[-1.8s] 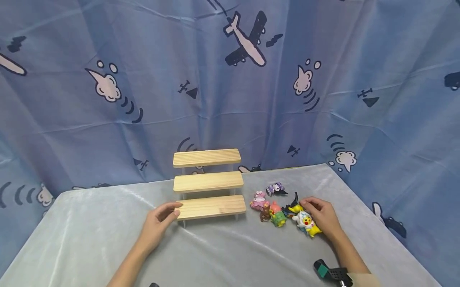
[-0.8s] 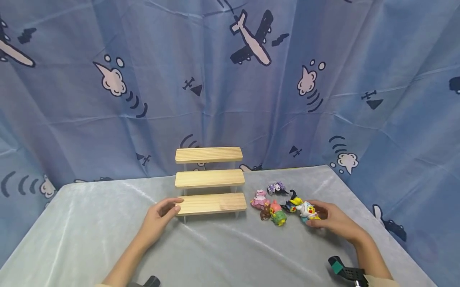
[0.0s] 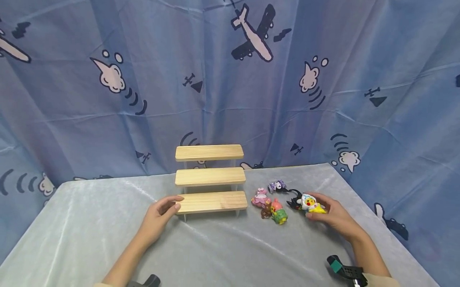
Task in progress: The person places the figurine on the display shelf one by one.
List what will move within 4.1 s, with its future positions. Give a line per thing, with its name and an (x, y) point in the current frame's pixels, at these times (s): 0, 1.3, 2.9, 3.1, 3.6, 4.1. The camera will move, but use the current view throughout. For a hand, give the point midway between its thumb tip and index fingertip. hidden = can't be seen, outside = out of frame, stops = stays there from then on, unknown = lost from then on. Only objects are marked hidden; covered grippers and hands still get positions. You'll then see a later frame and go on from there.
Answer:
yellow figurine with white hood: (311, 204) (317, 205) (315, 195) (313, 193) (280, 182) (252, 179)
right hand: (316, 203) (325, 192) (321, 190) (318, 188) (287, 181) (260, 179)

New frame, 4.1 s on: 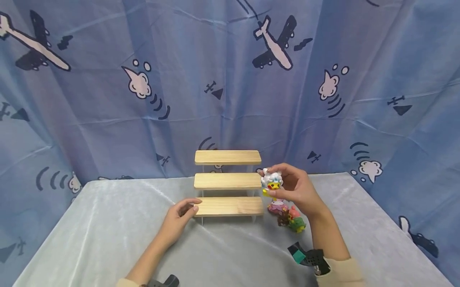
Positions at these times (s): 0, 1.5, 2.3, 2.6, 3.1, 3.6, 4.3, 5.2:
yellow figurine with white hood: (272, 183) (251, 197) (251, 198) (250, 197) (250, 198) (249, 198) (233, 198) (214, 199)
right hand: (280, 184) (258, 195) (255, 197) (256, 196) (263, 196) (260, 196) (243, 196) (223, 195)

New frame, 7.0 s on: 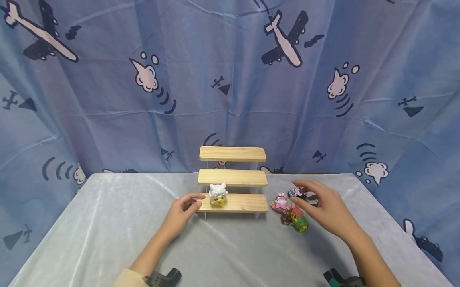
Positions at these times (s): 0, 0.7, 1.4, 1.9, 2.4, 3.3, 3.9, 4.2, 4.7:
green figurine with pink hood: (299, 219) (299, 219) (299, 218) (300, 217) (301, 217) (302, 216) (303, 212) (304, 209) (294, 200)
right hand: (302, 190) (312, 196) (303, 210) (302, 212) (305, 214) (307, 216) (310, 211) (310, 208) (299, 199)

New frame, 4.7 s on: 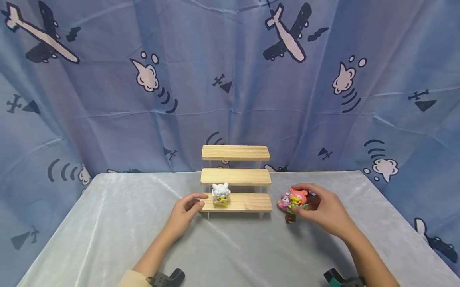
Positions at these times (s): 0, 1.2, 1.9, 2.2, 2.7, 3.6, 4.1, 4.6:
green figurine with pink hood: (298, 200) (280, 175) (266, 185) (263, 188) (258, 193) (255, 195) stops
right hand: (303, 198) (287, 174) (274, 184) (269, 188) (264, 193) (261, 195) (265, 193) (264, 193)

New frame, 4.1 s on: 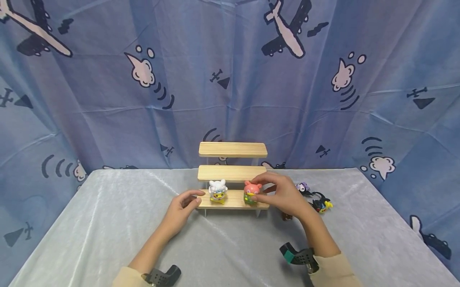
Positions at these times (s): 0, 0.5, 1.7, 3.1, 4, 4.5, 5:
right hand: (262, 190) (262, 191) (260, 186) (311, 175) (310, 183) (307, 184) (306, 184)

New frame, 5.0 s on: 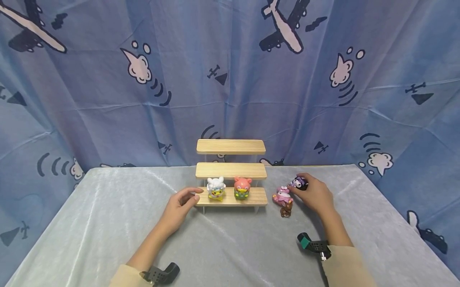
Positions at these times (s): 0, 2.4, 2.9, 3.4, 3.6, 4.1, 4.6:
purple and black figurine: (299, 183) hidden (291, 179) (292, 174) (292, 171) (291, 165) (278, 164)

